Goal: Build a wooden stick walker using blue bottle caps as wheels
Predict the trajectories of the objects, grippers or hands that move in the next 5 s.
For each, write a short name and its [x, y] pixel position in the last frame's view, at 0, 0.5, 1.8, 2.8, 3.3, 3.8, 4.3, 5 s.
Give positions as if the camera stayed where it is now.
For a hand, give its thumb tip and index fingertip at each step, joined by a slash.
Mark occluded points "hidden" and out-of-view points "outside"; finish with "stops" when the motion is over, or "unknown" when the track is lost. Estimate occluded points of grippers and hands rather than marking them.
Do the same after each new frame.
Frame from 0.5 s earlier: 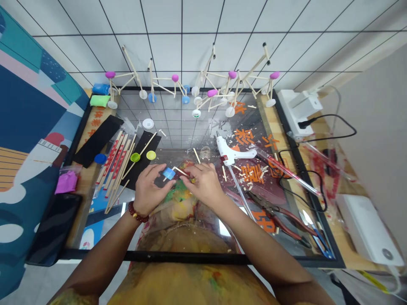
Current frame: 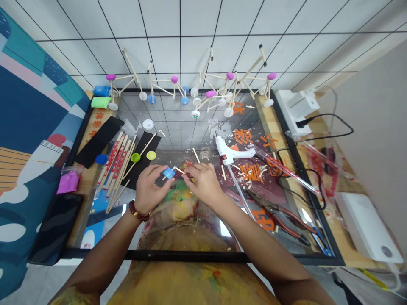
short wooden stick: hidden hidden [192, 196] [184, 190] [180, 190] [185, 187] [191, 183] [188, 184]
left hand: [171, 178]/[169, 167] [172, 179]/[167, 165] [153, 172]/[153, 164] [147, 176]/[147, 170] [148, 177]/[149, 171] [151, 178]/[154, 173] stops
right hand: [185, 175]/[185, 176] [184, 176]/[184, 174] [205, 197]/[201, 199] [189, 190]/[193, 183] [192, 190]/[192, 187] [193, 195]/[196, 200] [192, 190]/[195, 195] [188, 191]/[192, 186]

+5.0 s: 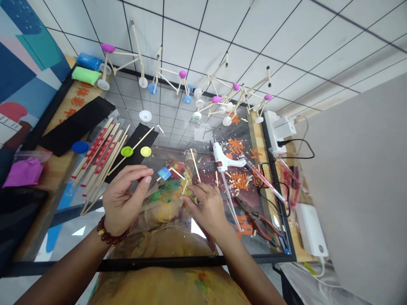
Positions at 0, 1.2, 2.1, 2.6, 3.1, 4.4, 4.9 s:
short wooden stick: [185, 187] [184, 186] [187, 188] [182, 193] [174, 201] stops
short wooden stick: [217, 178] [217, 178] [217, 178] [217, 178] [217, 178] [162, 188] [161, 186]
left hand: [150, 178]/[153, 173] [149, 178]/[154, 173] [149, 179]/[155, 173] [149, 179]/[154, 173] [157, 180]/[157, 177] [153, 176]/[152, 178] [158, 181]/[156, 181]
right hand: [183, 195]/[186, 189] [182, 195]/[187, 182] [182, 194]/[189, 177] [180, 199]/[184, 184] [214, 196]/[210, 197] [169, 195]/[169, 198] [169, 195]/[170, 197]

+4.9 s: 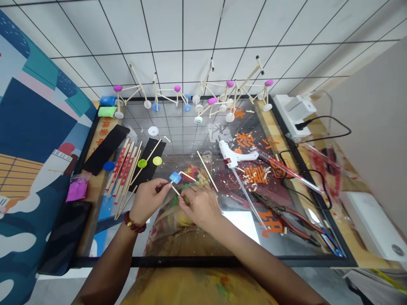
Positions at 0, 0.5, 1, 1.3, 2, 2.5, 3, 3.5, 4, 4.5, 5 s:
left hand: [171, 185]/[170, 186] [168, 186]/[168, 185] [172, 188]/[169, 187] [173, 188]/[169, 186] [165, 177]/[163, 185] [163, 175]/[161, 182] [164, 175]/[161, 182] [166, 175]/[162, 182] [164, 177]/[163, 183] [165, 177]/[163, 183] [164, 183]/[167, 171]
right hand: [183, 197]/[184, 199] [202, 189]/[205, 193] [194, 184]/[196, 179] [195, 181]/[194, 178] [222, 189]/[215, 186] [217, 193]/[219, 192] [225, 186]/[224, 183] [244, 180]/[242, 176] [236, 184]/[235, 180] [191, 192]/[188, 192] [199, 193]/[196, 190]

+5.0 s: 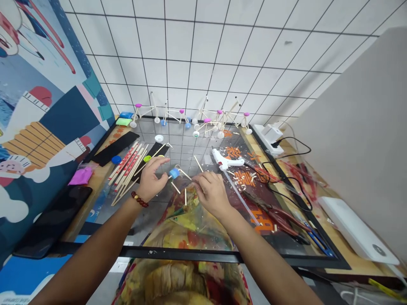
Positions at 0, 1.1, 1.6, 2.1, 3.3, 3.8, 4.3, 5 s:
left hand: [165, 172]/[170, 161] [178, 178]/[175, 168] [178, 177]/[177, 171] stops
right hand: [195, 183]/[193, 182] [187, 180]/[188, 175] [189, 177]/[188, 178] stops

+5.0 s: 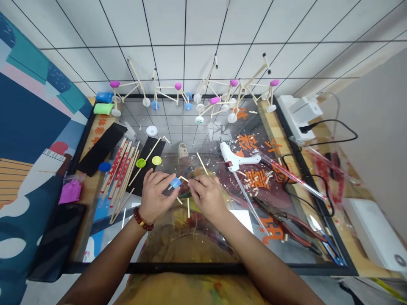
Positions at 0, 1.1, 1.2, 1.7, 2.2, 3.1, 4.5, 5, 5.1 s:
short wooden stick: [188, 208] [188, 208] [188, 208] [188, 208] [188, 208] [189, 205] [177, 202] stops
left hand: [177, 186]/[178, 177] [177, 185]/[176, 175] [176, 184]/[175, 174] [179, 185]/[175, 174] [177, 184]/[175, 173] [156, 183]/[162, 179] unknown
right hand: [191, 184]/[188, 184] [196, 186]/[193, 186] [195, 186]/[193, 184] [194, 183]/[192, 180] [194, 183]/[193, 178] [196, 210]/[199, 211] [185, 204]/[185, 208] stops

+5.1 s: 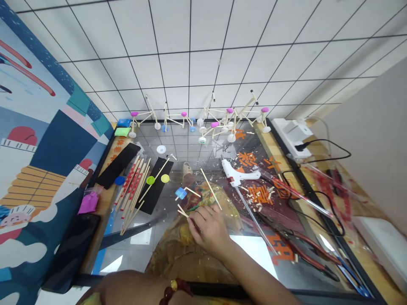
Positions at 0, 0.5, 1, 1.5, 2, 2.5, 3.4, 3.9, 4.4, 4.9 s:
short wooden stick: [183, 213] [185, 211] [188, 209] [188, 208] [197, 222] stops
right hand: [191, 218]/[191, 221] [193, 215]/[194, 219] [194, 214]/[195, 218] [195, 214]/[195, 216] [196, 219]/[198, 222] [205, 231]/[208, 234] [205, 234]/[208, 237] [207, 229]/[208, 232] [200, 230]/[204, 233] [203, 234]/[207, 238]

